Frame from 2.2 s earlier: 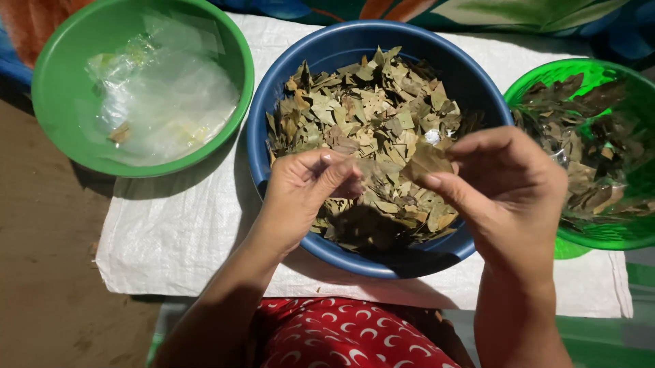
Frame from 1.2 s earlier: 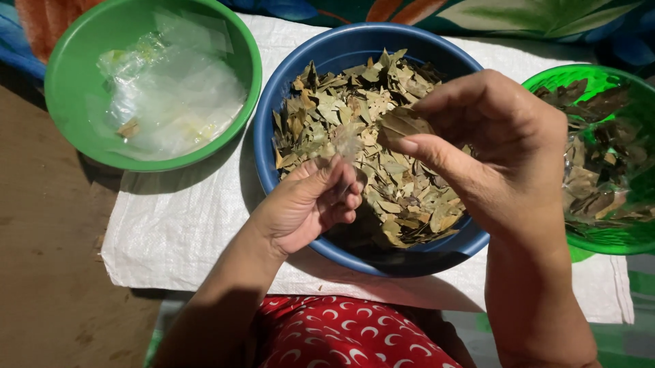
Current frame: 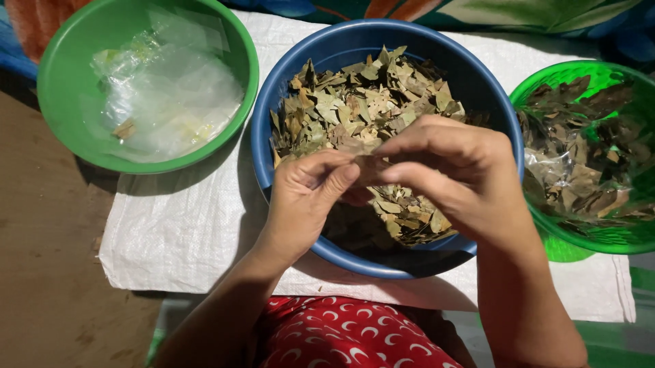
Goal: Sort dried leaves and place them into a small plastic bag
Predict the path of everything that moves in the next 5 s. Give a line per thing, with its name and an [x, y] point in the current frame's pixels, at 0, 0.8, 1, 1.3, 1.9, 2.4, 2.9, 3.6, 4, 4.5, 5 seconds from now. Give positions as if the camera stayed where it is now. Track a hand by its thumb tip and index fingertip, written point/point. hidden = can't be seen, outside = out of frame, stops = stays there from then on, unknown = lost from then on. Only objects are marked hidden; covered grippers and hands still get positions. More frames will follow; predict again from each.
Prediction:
small clear plastic bag: [358, 172] [366, 191] [366, 191] [367, 191] [336, 145] [353, 150] [362, 157] [363, 164] [367, 169] [364, 179] [364, 185]
brown dried leaf: [370, 168] [372, 187] hidden hidden hidden hidden hidden hidden hidden hidden hidden
small olive dried leaf: hidden hidden hidden hidden hidden [394, 138] [404, 142] [381, 156] [383, 163] hidden hidden
left hand: [357, 171]/[362, 161] [376, 191]/[382, 179] [381, 209]/[380, 183] [397, 205]/[375, 188] [323, 153]/[318, 143] [334, 156]/[337, 149] [340, 158]/[344, 154] [354, 170]/[359, 157] [360, 181]/[364, 159] [377, 198]/[378, 166] [375, 191]/[373, 181]
right hand: [382, 175]/[377, 155] [396, 188]/[392, 184] [398, 192]/[392, 181] [397, 198]/[408, 192] [374, 150]/[367, 139] [393, 149]/[387, 136] [416, 152]/[429, 142] [391, 153]/[414, 144] [408, 164]/[404, 141] [368, 176]/[394, 167] [390, 185]/[387, 183]

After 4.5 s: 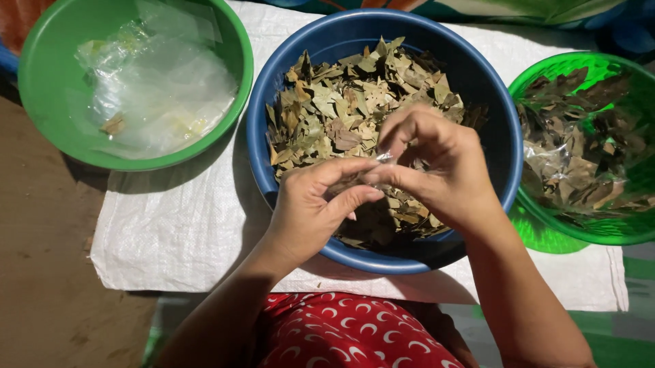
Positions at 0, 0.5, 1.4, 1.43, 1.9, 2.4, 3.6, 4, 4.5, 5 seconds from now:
small clear plastic bag: [363, 176] [364, 183] [354, 168] [355, 168] [369, 169] [370, 167] [369, 174] [370, 177] [376, 187] [346, 167]
small brownish dried leaf: hidden hidden [390, 178] [391, 177] [423, 154] [408, 153] [389, 174] [384, 172] hidden hidden
left hand: [377, 195]/[378, 163] [375, 188]/[372, 179] [353, 169]/[361, 156] [354, 170]/[361, 155] [359, 175]/[361, 149] [358, 174]/[360, 148] [356, 174]/[356, 140] [368, 185]/[364, 139] [389, 207]/[378, 141] [355, 176]/[342, 128]
right hand: [368, 173]/[394, 164] [391, 182]/[387, 181] [401, 183]/[391, 180] [403, 181]/[395, 177] [428, 164]/[442, 156] [422, 149]/[417, 140] [410, 185]/[406, 174] [397, 172]/[413, 165] [380, 191]/[398, 176] [395, 200]/[390, 195]

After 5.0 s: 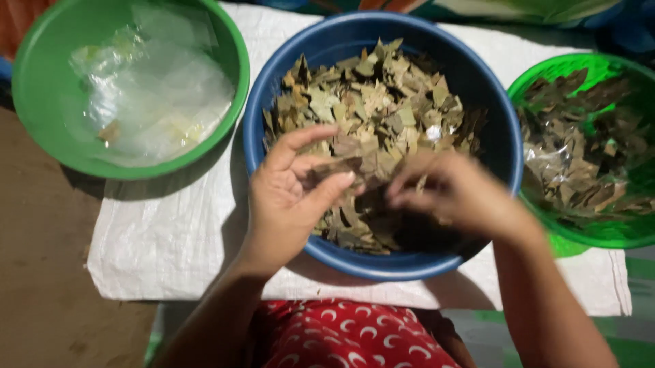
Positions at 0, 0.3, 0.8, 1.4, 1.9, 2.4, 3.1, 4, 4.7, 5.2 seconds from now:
small clear plastic bag: [343, 172] [350, 179] [363, 179] [368, 179] [363, 185] [369, 181] [372, 193] [381, 207] [354, 170] [351, 167]
yellowish dried leaf: hidden hidden [417, 182] [412, 174] [380, 183] [420, 169] [405, 181] hidden hidden hidden
left hand: [353, 181]/[338, 133] [352, 185]/[354, 164] [357, 181]/[356, 147] [358, 178]/[353, 142] [372, 195]/[371, 145] [358, 179]/[359, 135] [367, 196]/[368, 142] [378, 198]/[379, 192] [339, 163]/[347, 151] [348, 171]/[348, 149]
right hand: [394, 204]/[388, 199] [378, 221]/[372, 220] [441, 169]/[446, 156] [413, 181]/[420, 177] [391, 197]/[376, 180] [436, 178]/[438, 168] [422, 182]/[422, 181] [381, 215]/[402, 201] [387, 217]/[386, 221] [406, 215]/[402, 212]

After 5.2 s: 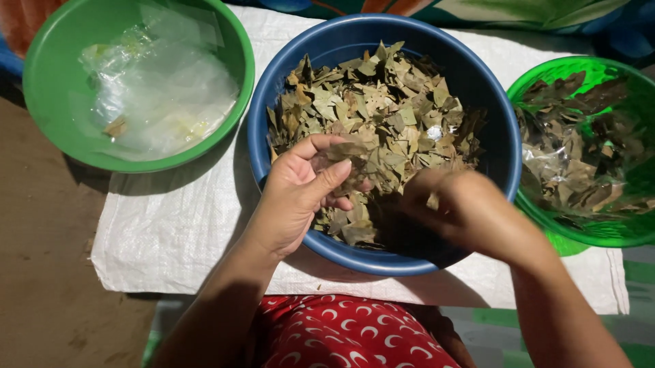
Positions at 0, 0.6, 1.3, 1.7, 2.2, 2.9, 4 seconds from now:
small clear plastic bag: [353, 164] [369, 174] [371, 176] [362, 174] [362, 172] [369, 177] [412, 234]
thin dried leaf: hidden [407, 163] [409, 165] [416, 164] [414, 138] [386, 169] hidden
left hand: [350, 167]/[350, 146] [368, 181]/[370, 157] [366, 181]/[370, 159] [352, 163]/[364, 156] [349, 162]/[369, 154] [370, 186]/[368, 145] [404, 238]/[404, 228]
right hand: [406, 212]/[403, 210] [408, 168]/[411, 142] [419, 175]/[442, 151] [425, 171]/[416, 155] [430, 130]/[448, 134] [402, 175]/[397, 163] [408, 240]/[413, 214]

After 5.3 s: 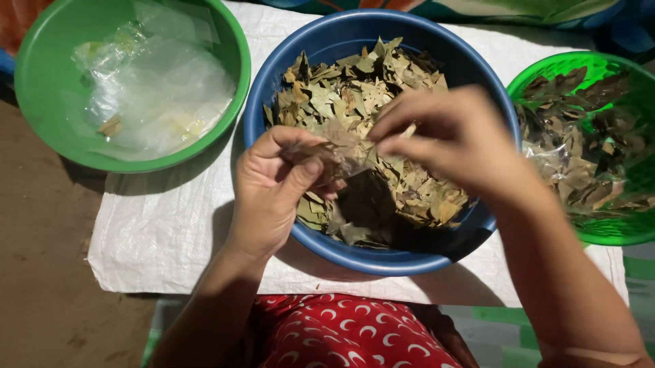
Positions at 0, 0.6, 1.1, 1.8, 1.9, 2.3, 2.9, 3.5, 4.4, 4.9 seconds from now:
small clear plastic bag: [327, 155] [348, 158] [373, 173] [367, 173] [368, 172] [372, 176] [377, 179] [377, 207] [323, 153] [325, 141]
green dried leaf: hidden [404, 141] [418, 152] [401, 161] [408, 164] [395, 168] [393, 174] hidden hidden hidden
left hand: [322, 162]/[317, 145] [335, 159]/[347, 135] [367, 179]/[374, 150] [365, 178]/[372, 156] [364, 177]/[372, 154] [376, 192]/[381, 157] [382, 200]/[385, 154] [388, 231]/[394, 189] [318, 170]/[302, 153] [313, 159]/[303, 140]
right hand: [374, 155]/[370, 142] [412, 150]/[418, 145] [436, 157]/[438, 149] [416, 169]/[406, 154] [431, 163]/[422, 156] [412, 172]/[416, 161] [411, 175]/[418, 166] [396, 219]/[401, 213] [388, 166]/[377, 159] [331, 105]/[323, 98]

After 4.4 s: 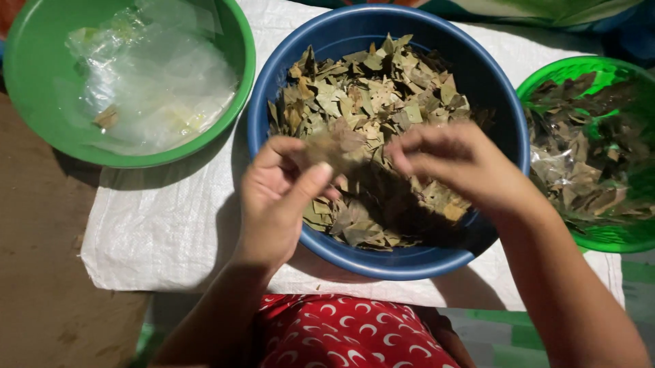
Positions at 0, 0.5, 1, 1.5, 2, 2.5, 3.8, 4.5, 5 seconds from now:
small clear plastic bag: [333, 153] [333, 141] [377, 151] [385, 165] [390, 172] [389, 171] [626, 93] hidden hidden
long olive dried leaf: hidden [328, 86] [473, 110] [434, 151] [413, 166] [395, 169] hidden hidden hidden
handful of dried leaves: hidden hidden hidden hidden hidden hidden hidden [385, 180] [411, 169]
left hand: [326, 171]/[310, 153] [321, 159]/[311, 140] [356, 154]/[358, 141] [368, 165]/[368, 154] [377, 177]/[378, 154] [374, 182]/[384, 148] [369, 218]/[365, 198] [371, 214]/[368, 199] [373, 220]/[369, 201]
right hand: [397, 168]/[385, 161] [338, 103]/[330, 96] [458, 127]/[468, 120] [430, 156]/[443, 149] [417, 170]/[441, 163] [412, 176]/[422, 164] [634, 89]/[637, 81] [404, 218]/[361, 181] [425, 189]/[410, 174]

